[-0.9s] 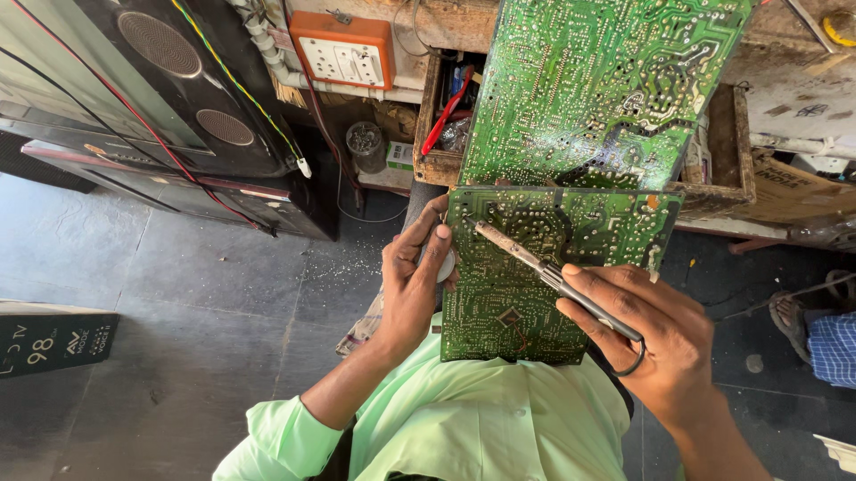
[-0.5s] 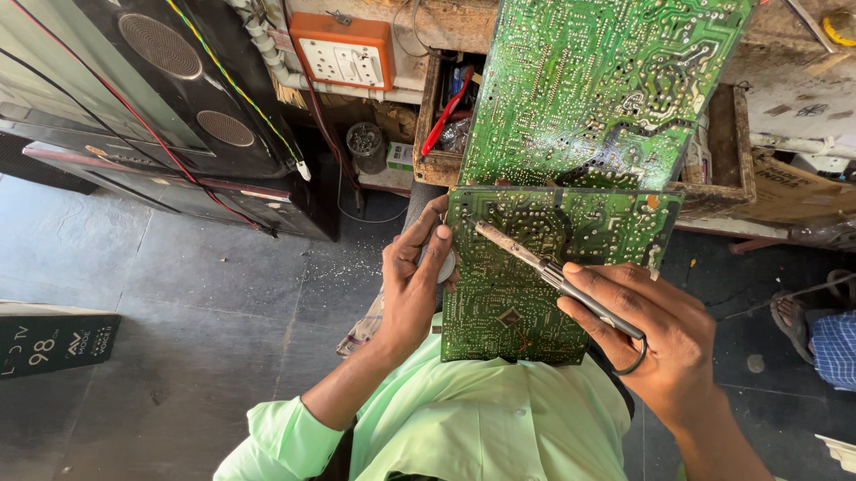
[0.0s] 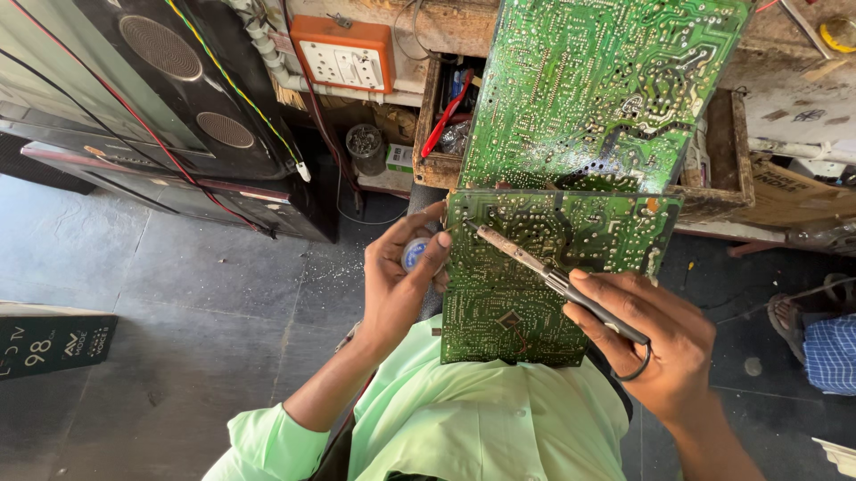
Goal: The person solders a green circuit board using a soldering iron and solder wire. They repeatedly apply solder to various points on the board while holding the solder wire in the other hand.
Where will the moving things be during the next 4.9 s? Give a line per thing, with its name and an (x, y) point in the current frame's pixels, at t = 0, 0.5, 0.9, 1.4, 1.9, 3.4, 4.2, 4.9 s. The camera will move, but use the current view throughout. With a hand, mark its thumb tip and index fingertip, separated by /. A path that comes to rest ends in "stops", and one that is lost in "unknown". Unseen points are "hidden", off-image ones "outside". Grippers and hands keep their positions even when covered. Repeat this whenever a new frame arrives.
soldering iron with black handle: (559, 283) (557, 284) (559, 285) (558, 287) (558, 295) outside outside outside
left hand: (447, 238)/(444, 213) (451, 245)/(447, 246) (453, 247)/(451, 247) (454, 249)/(450, 249) (438, 250)/(436, 247) outside outside outside
right hand: (569, 305)/(580, 270) (570, 308)/(583, 276) (573, 307)/(584, 276) (572, 311)/(584, 279) (580, 314)/(588, 281) outside outside outside

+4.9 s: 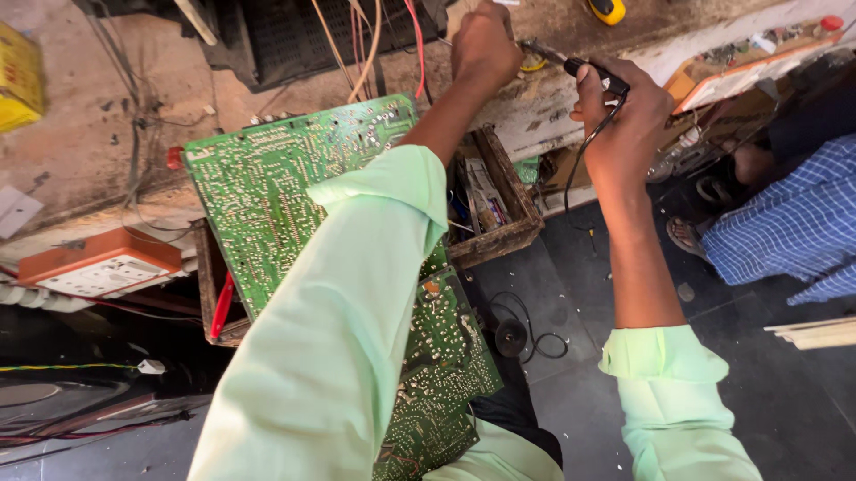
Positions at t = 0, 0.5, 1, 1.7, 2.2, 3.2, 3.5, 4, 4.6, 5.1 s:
soldering iron with black handle: (572, 65) (620, 82) (506, 248) outside outside outside outside outside outside outside
small solder wire spool with blue label: hidden hidden (164, 459) outside outside outside outside outside outside outside
left hand: (509, 47)/(505, 32) (502, 10)/(498, 14) (194, 437)/(200, 421) outside/(226, 479) outside outside outside/(210, 468) outside/(220, 443) stops
right hand: (589, 68)/(591, 64) (642, 96)/(643, 81) unknown

